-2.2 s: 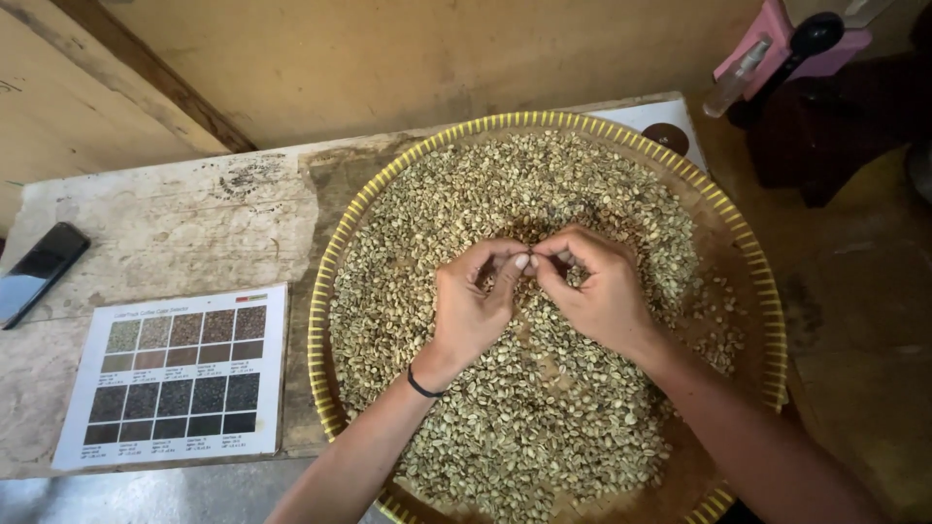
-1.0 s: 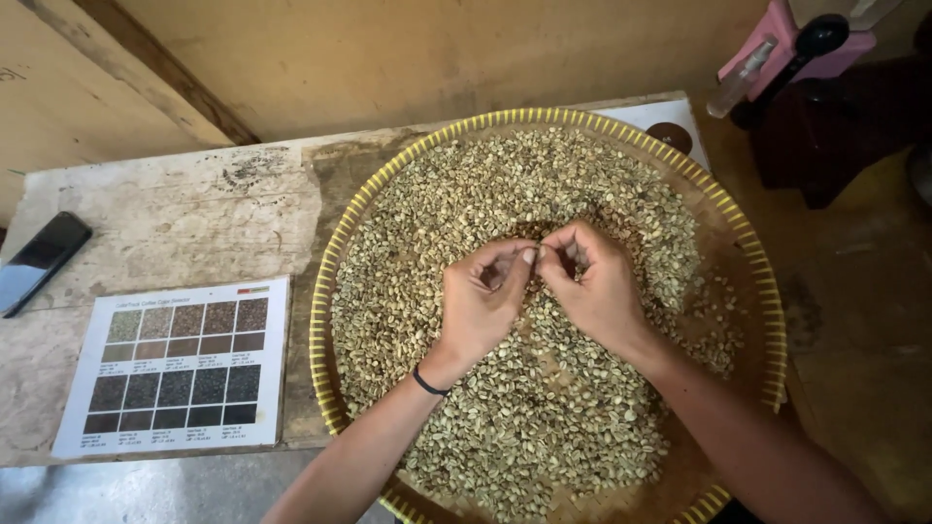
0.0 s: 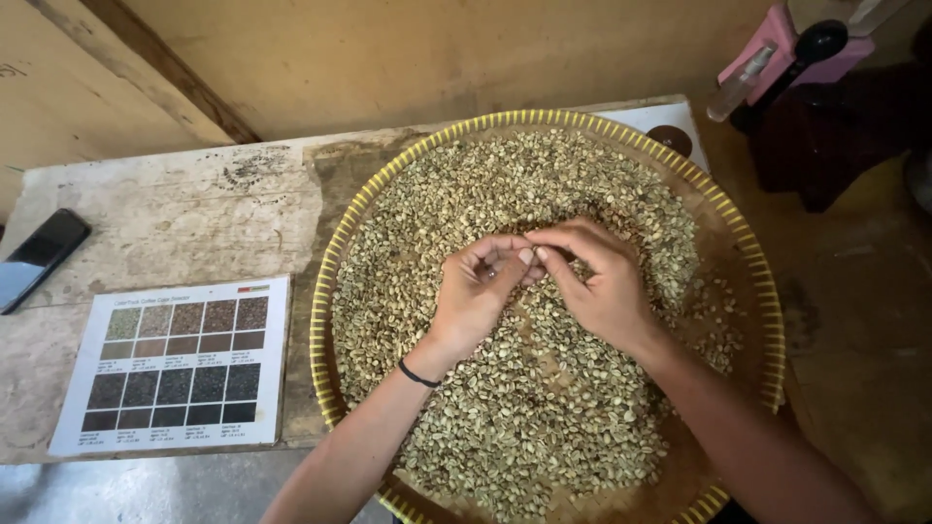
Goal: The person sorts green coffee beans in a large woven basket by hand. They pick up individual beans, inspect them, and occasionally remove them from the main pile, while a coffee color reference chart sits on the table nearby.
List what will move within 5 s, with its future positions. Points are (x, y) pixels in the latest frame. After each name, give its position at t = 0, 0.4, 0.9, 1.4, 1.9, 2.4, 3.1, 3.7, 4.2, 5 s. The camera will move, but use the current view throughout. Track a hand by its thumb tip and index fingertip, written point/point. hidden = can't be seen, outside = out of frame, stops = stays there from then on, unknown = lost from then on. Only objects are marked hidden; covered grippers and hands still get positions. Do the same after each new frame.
small coffee bean: (533, 247) (543, 244) (627, 201) (705, 181) hidden hidden hidden hidden hidden hidden
left hand: (533, 256)/(537, 244) (517, 249)/(523, 255) (532, 274)/(535, 263) (544, 292)/(549, 271) (559, 300)/(571, 283) (556, 303)/(568, 283) (512, 269)/(492, 216) (462, 243)/(480, 229) (452, 241)/(458, 231) (443, 251)/(446, 239)
right hand: (546, 249)/(534, 237) (553, 246)/(546, 241) (632, 201)/(634, 208) (702, 189)/(718, 179) (908, 266)/(915, 266) (912, 295)/(911, 263) (622, 201)/(602, 185) (494, 313)/(479, 293) (536, 306)/(513, 307) (530, 290)/(511, 289)

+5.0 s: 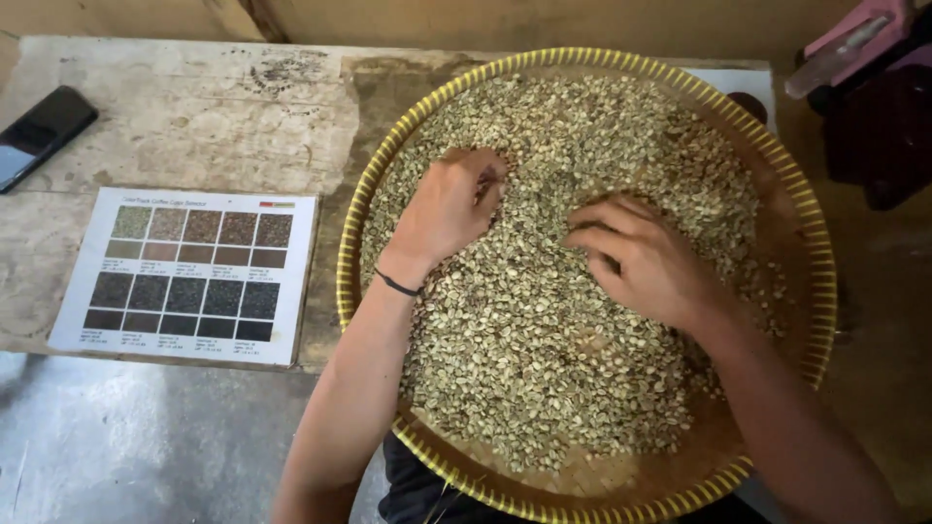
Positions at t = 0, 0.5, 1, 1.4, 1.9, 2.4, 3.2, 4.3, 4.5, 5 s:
left hand: (499, 192)/(503, 180) (493, 176)/(501, 177) (511, 177)/(516, 182) (511, 182)/(516, 182) (553, 214)/(563, 208) (587, 267)/(599, 259) (591, 266)/(598, 262) (594, 276)/(591, 273) (593, 258)/(596, 257) (589, 235)/(598, 239)
right hand: (591, 247)/(569, 244) (490, 442)/(427, 391) (542, 232)/(510, 200) (604, 183)/(574, 168) (637, 190)/(618, 172) (635, 283)/(627, 279) (645, 261)/(634, 256) (636, 235)/(645, 238) (636, 247)/(635, 248) (644, 232)/(632, 233)

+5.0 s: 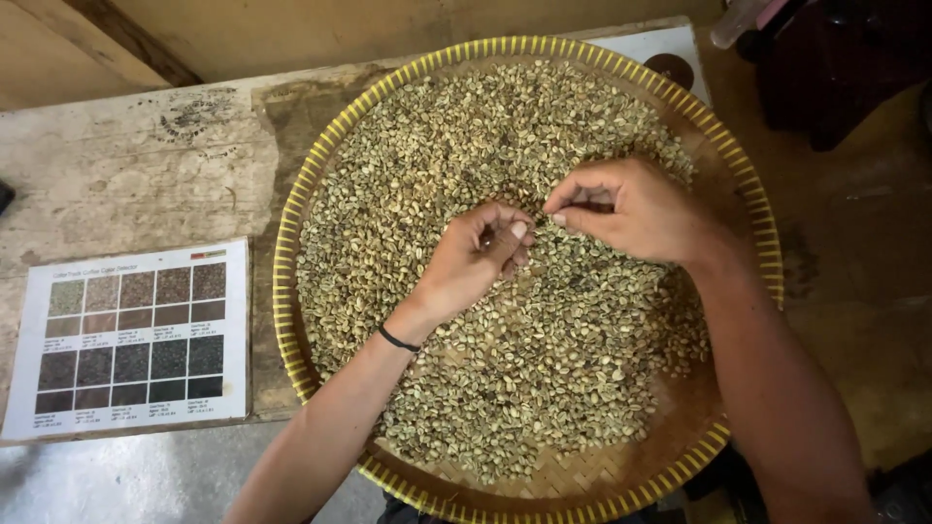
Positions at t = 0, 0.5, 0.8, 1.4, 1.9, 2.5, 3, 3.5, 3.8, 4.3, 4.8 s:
small bunch of dark coffee beans: hidden hidden hidden hidden hidden hidden hidden (457, 246) (454, 246) (465, 246) (480, 251)
left hand: (518, 233)/(529, 234) (516, 220)/(521, 227) (518, 217)/(524, 225) (499, 208)/(504, 212) (507, 207)/(520, 209) (521, 214)/(526, 212) (458, 185)/(545, 186) (429, 187)/(482, 180) (427, 183)/(473, 193) (438, 183)/(498, 189) (457, 195)/(526, 193)
right hand: (571, 221)/(559, 224) (536, 225)/(523, 221) (543, 222)/(530, 221) (541, 201)/(531, 192) (525, 211)/(514, 206) (534, 206)/(529, 205) (495, 256)/(480, 246) (565, 168)/(542, 162) (551, 216)/(545, 211) (546, 230)/(550, 220) (549, 212)/(536, 203)

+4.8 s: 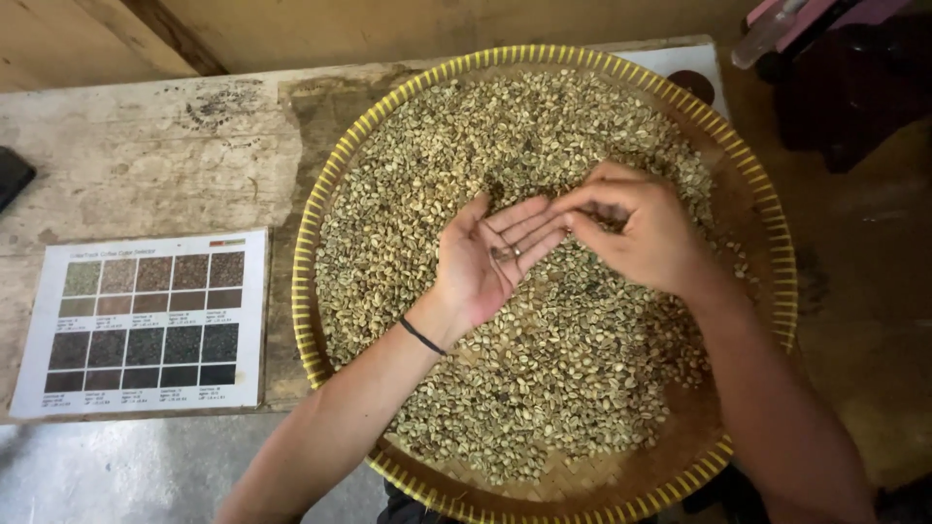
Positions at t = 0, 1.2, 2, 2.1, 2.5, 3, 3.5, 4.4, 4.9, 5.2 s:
small bunch of dark coffee beans: (498, 255) (492, 251) (492, 251) (492, 251) (502, 254) (502, 259) (493, 254) (477, 245) hidden hidden
left hand: (478, 199)/(547, 200) (471, 190)/(542, 196) (470, 191)/(541, 197) (472, 192)/(542, 196) (475, 195)/(548, 203) (475, 196)/(555, 211) (450, 186)/(456, 228) (461, 185)/(499, 206) (474, 197)/(477, 225) (461, 183)/(439, 219)
right hand: (572, 219)/(559, 210) (570, 266)/(583, 248) (579, 250)/(581, 244) (580, 237)/(579, 232) (551, 237)/(551, 235) (555, 220)/(542, 214) (521, 323)/(527, 334) (524, 301)/(521, 301) (549, 243)/(537, 253) (564, 400)/(541, 407)

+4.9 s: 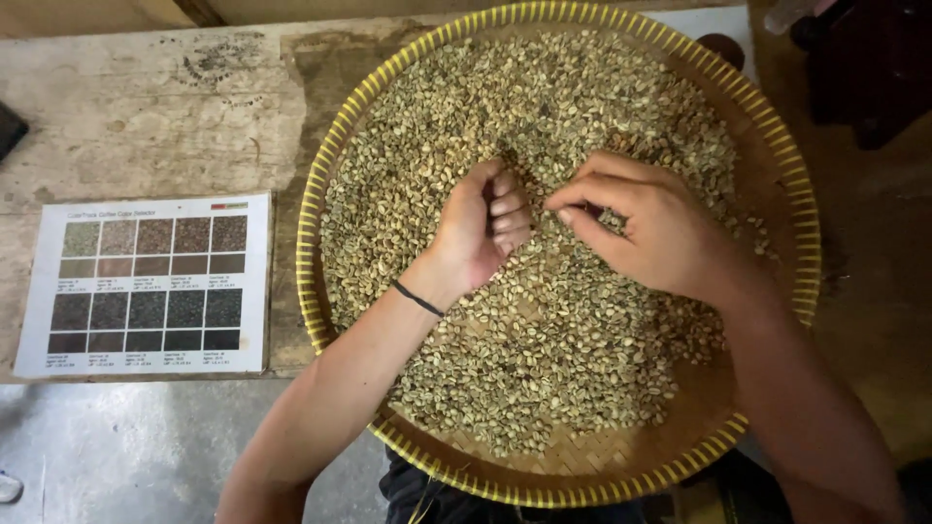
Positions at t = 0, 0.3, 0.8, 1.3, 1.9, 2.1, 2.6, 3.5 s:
pile of green coffee beans: (533, 233) (533, 233) (537, 238) (533, 220) (544, 214) (543, 216) (530, 207) (525, 206)
left hand: (490, 161)/(493, 190) (479, 143)/(455, 180) (444, 122)/(424, 166) (476, 143)/(458, 178) (577, 232)/(543, 269) (553, 267)/(543, 301) (504, 250)/(494, 288) (487, 230)/(491, 267)
right hand: (570, 209)/(557, 219) (579, 370)/(554, 377) (524, 412)/(484, 400) (537, 224)/(510, 202) (633, 453)/(615, 468) (630, 452)/(602, 462) (573, 279)/(538, 264) (524, 328)/(484, 319)

